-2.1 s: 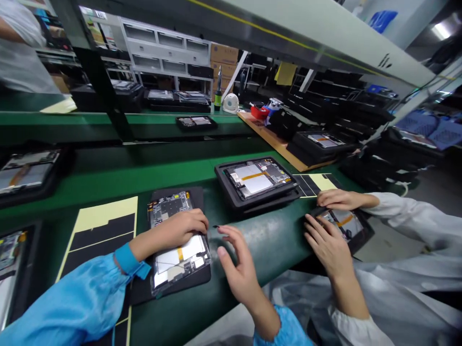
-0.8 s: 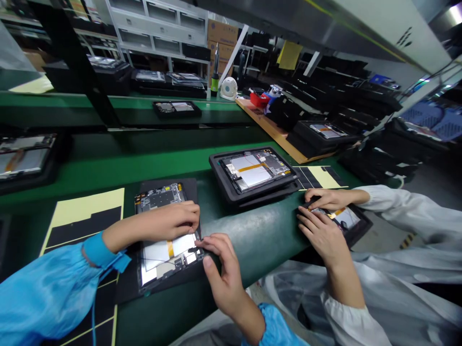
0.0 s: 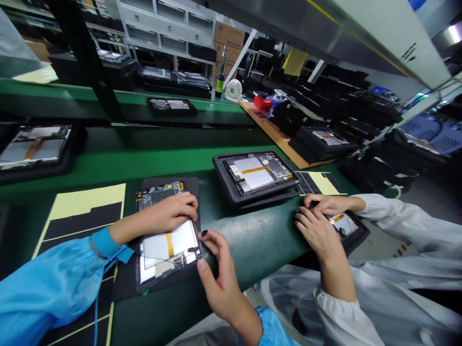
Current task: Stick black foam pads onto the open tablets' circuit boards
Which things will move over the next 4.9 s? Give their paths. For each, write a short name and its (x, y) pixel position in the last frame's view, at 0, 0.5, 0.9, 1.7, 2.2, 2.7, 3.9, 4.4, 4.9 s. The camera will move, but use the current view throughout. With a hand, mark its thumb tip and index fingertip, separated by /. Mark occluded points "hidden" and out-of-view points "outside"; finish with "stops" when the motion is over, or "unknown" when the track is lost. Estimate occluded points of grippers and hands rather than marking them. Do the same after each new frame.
small black foam pad: (204, 234) (199, 235) (202, 233) (199, 235) (198, 235) (198, 234) (186, 216) stops
left hand: (190, 213)/(194, 225) (187, 213)/(192, 225) (186, 226)/(194, 238) (189, 206)/(192, 217) (190, 209)/(191, 219) (189, 225)/(183, 229) (188, 210)/(185, 217) stops
right hand: (202, 261)/(209, 233) (197, 264)/(201, 234) (200, 261)/(205, 233) (197, 265)/(203, 234) (198, 265)/(203, 235) (198, 263)/(203, 233) (192, 221)/(191, 218) (187, 217)/(192, 216) (187, 216)/(192, 217)

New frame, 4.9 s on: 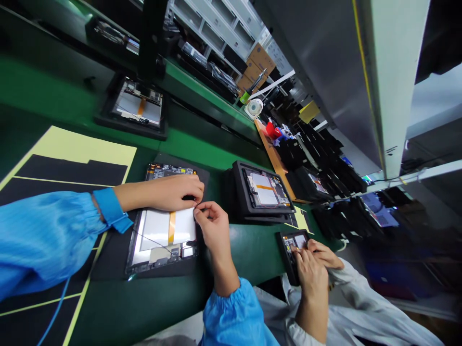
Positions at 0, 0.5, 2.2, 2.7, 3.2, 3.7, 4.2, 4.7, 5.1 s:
open tablet in black foam tray: (169, 218) (169, 218) hidden (185, 53) (154, 42) stops
open tablet in black foam tray: (139, 104) (139, 104) (139, 104) (139, 104) (168, 97) (173, 143) (151, 215) stops
small black foam pad: hidden hidden hidden hidden hidden (59, 171) (59, 171) outside (187, 125)
right hand: (195, 208)/(196, 210) (209, 199)/(207, 204) unknown

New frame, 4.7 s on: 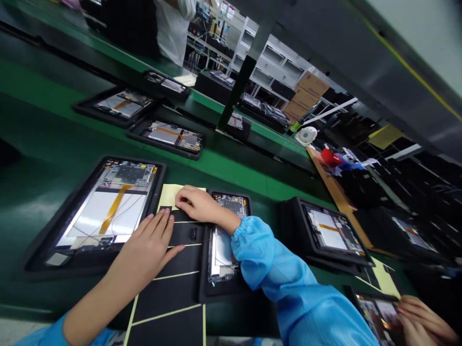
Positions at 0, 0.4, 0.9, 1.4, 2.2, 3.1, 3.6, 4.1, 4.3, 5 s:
small black foam pad: (166, 209) (279, 190) (282, 249) (265, 247) (276, 255) (262, 256) (272, 253) (256, 253) (252, 253) (282, 278)
small black speaker module: (193, 234) (193, 234) (206, 250) (221, 269) (246, 270) (236, 275) (241, 272) (237, 273) (238, 273) (242, 279)
left hand: (184, 246)/(175, 217) (189, 256)/(188, 232) (192, 246)/(202, 230) (229, 278)/(235, 251) (234, 282)/(248, 266) (217, 284)/(242, 276) (229, 279)/(244, 274) (229, 275)/(241, 272) (228, 280)/(243, 273) (243, 286)/(252, 282)
right hand: (179, 201)/(178, 205) (248, 223)/(267, 191) (263, 273)/(278, 249) (242, 278)/(260, 248) (262, 276)/(269, 252) (252, 282)/(256, 253) (254, 273)/(265, 249) (246, 276)/(253, 250) (246, 277)/(249, 251) (280, 298)/(281, 279)

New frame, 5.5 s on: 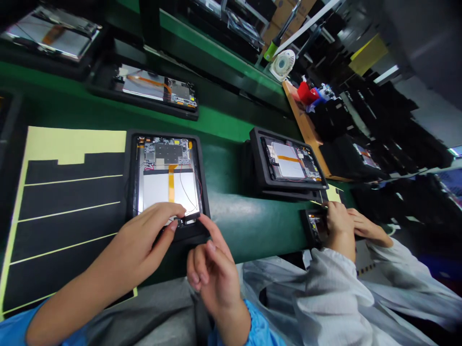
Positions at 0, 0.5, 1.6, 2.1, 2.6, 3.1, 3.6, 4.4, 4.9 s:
right hand: (207, 240)/(198, 218) (202, 233)/(194, 213) (204, 235)/(195, 215) (201, 234)/(197, 215) (202, 233)/(196, 217) (204, 234)/(197, 216) (183, 247)/(198, 214) (186, 237)/(193, 213) (186, 238)/(189, 215)

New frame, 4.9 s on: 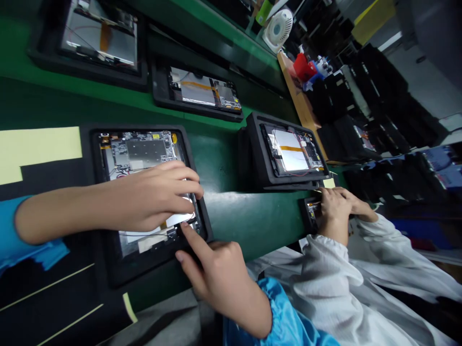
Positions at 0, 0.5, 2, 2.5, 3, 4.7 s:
small black foam pad: (181, 225) (186, 223) (193, 218) hidden hidden hidden
small black foam pad: hidden hidden hidden outside (22, 167) outside
left hand: (171, 205)/(185, 217) (190, 189)/(190, 203) (187, 180)/(185, 191) unknown
right hand: (178, 255)/(180, 224) (195, 238)/(191, 215) (199, 235)/(195, 215) (66, 187)/(60, 199) (58, 166)/(42, 172) outside

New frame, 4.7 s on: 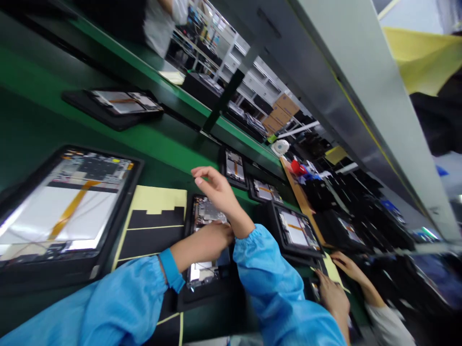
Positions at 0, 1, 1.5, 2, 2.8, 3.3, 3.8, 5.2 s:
small black foam pad: (192, 173) (237, 249) (238, 251) (238, 248) (242, 250) (240, 251) (239, 247) (238, 245)
left hand: (225, 244)/(231, 246) (223, 222)/(224, 232) (228, 244)/(226, 251) (230, 243)/(226, 249) (224, 234)/(227, 245) (227, 237)/(224, 247) (226, 235)/(224, 245) (229, 231)/(221, 239)
right hand: (195, 180)/(195, 180) (224, 277)/(232, 255) (225, 277)/(238, 253) (231, 265)/(239, 251) (233, 268)/(241, 250) (231, 269)/(241, 253) (230, 266)/(238, 251) (233, 258)/(236, 246)

